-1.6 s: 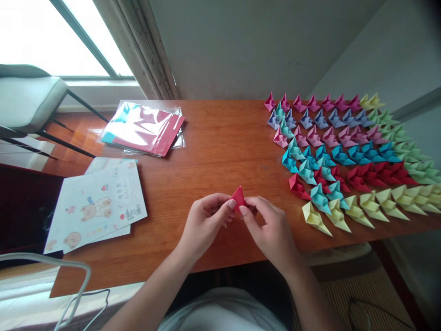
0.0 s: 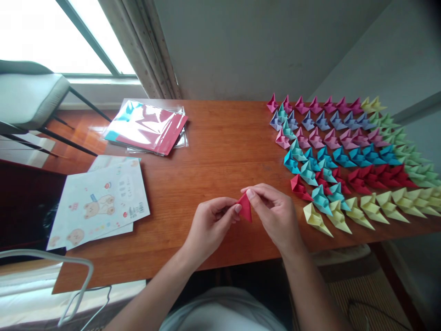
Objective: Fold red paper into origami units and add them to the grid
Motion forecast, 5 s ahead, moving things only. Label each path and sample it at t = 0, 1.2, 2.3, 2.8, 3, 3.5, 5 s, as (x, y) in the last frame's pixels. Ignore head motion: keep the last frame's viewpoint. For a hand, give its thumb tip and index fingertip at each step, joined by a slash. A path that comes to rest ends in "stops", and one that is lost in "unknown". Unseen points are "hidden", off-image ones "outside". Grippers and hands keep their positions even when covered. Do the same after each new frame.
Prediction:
folded red origami paper: (245, 207) (238, 196) (243, 205) (245, 209) (245, 209) (238, 198) (243, 202)
left hand: (243, 208)/(245, 212) (239, 202)/(240, 206) (241, 205)/(243, 212) (243, 207)/(244, 218) (242, 205)/(244, 217) (237, 201)/(237, 210) (235, 212)/(244, 197)
right hand: (248, 192)/(242, 197) (242, 209)/(237, 209) (243, 201)/(242, 206) (249, 194)/(246, 199) (247, 193)/(245, 197) (239, 204)/(238, 210) (250, 209)/(243, 198)

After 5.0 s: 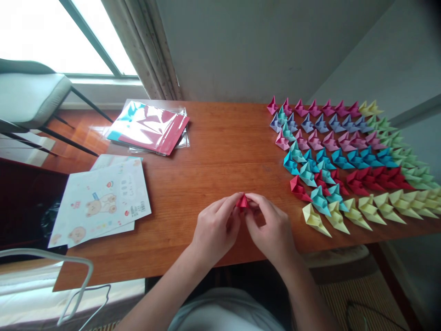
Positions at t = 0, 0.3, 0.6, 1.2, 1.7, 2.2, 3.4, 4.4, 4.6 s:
left hand: (236, 211)/(245, 197) (237, 206)/(241, 196) (247, 209)/(242, 197) (249, 212)/(242, 205) (245, 211)/(241, 203) (248, 212)/(244, 215) (240, 204)/(238, 202) (247, 211)/(239, 216) (247, 213)/(243, 218)
right hand: (250, 209)/(244, 198) (254, 208)/(245, 199) (250, 211)/(240, 202) (246, 206)/(243, 203) (255, 208)/(252, 207) (250, 206)/(245, 209) (242, 206)/(239, 201) (246, 197)/(243, 203) (243, 200)/(242, 207)

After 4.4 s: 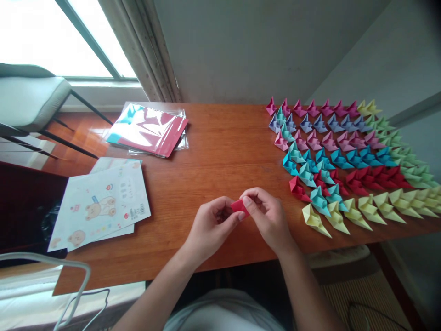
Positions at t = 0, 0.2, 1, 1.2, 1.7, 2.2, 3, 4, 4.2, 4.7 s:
left hand: (246, 213)/(238, 218) (247, 215)/(242, 219) (224, 209)/(229, 205) (227, 218)/(236, 212) (227, 219)/(234, 213) (230, 213)/(233, 215) (230, 206)/(231, 205) (230, 215)/(231, 216) (229, 213)/(230, 214) (231, 207)/(230, 208)
right hand: (245, 199)/(242, 205) (243, 202)/(242, 209) (239, 207)/(239, 211) (237, 205)/(237, 206) (239, 221)/(233, 214) (238, 213)/(234, 213) (239, 204)/(239, 210) (244, 214)/(239, 214) (245, 214)/(240, 216) (243, 210)/(242, 214)

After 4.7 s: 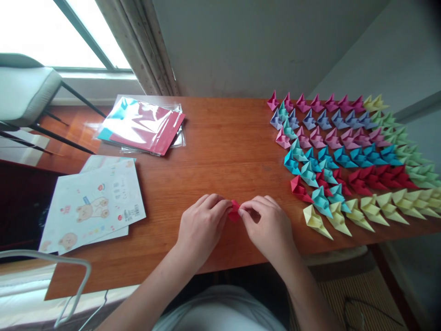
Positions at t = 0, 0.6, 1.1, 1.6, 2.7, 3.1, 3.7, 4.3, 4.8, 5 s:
folded red origami paper: (234, 210) (233, 209) (233, 213) (242, 206) (238, 216) (237, 207) (241, 221) (239, 212) (235, 208) (232, 203)
left hand: (230, 208)/(229, 209) (229, 206)/(232, 203) (227, 207)/(234, 206) (240, 213)/(240, 216) (245, 224)/(240, 225) (240, 211)/(234, 215) (245, 225)/(243, 228) (242, 221)/(243, 218) (239, 214)/(237, 215) (236, 210)/(234, 206)
right hand: (242, 211)/(241, 215) (240, 206)/(242, 214) (240, 211)/(240, 210) (242, 208)/(241, 203) (239, 207)/(241, 220) (236, 211)/(235, 208) (239, 209)/(242, 220) (245, 203)/(244, 215) (239, 203)/(236, 204) (238, 213)/(231, 197)

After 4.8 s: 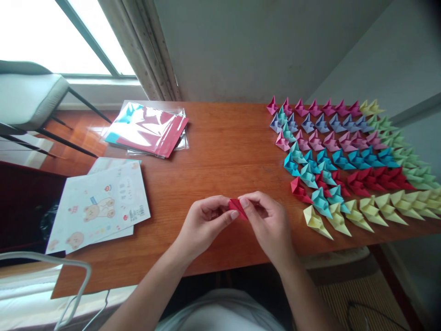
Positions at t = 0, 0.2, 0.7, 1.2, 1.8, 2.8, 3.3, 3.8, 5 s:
folded red origami paper: (238, 208) (234, 203) (231, 203) (233, 202) (232, 204) (233, 215) (234, 218) (247, 223) (240, 210)
left hand: (241, 213)/(240, 214) (238, 209)/(236, 205) (237, 210)/(234, 206) (237, 208)/(232, 201) (239, 209)/(235, 208) (234, 208)/(229, 216) (234, 207)/(234, 218) (245, 226)/(250, 227) (243, 216)/(243, 213)
right hand: (241, 202)/(238, 204) (241, 212)/(233, 197) (240, 211)/(229, 198) (241, 208)/(235, 201) (242, 209)/(237, 212) (240, 214)/(239, 226) (243, 213)/(248, 231) (247, 202)/(259, 225) (245, 202)/(243, 210)

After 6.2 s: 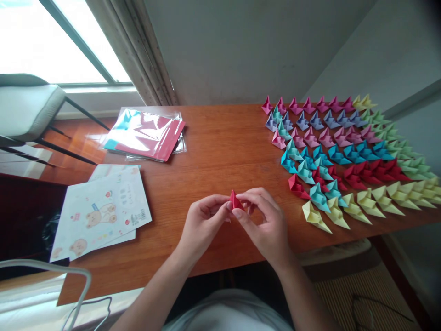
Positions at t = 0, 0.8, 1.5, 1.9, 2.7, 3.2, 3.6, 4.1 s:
folded red origami paper: (235, 202) (237, 213) (228, 214) (227, 208) (236, 205) stops
left hand: (236, 204)/(238, 203) (234, 206)/(234, 219) (228, 206)/(233, 215) (231, 202)/(231, 212) (241, 209)/(237, 210) (241, 210)/(237, 210) (241, 211)/(238, 209) (239, 208)/(242, 206)
right hand: (236, 210)/(235, 203) (246, 208)/(237, 206) (237, 217)/(225, 212) (235, 214)/(226, 210) (240, 209)/(239, 210) (243, 208)/(240, 209) (243, 207)/(240, 209) (241, 212)/(235, 207)

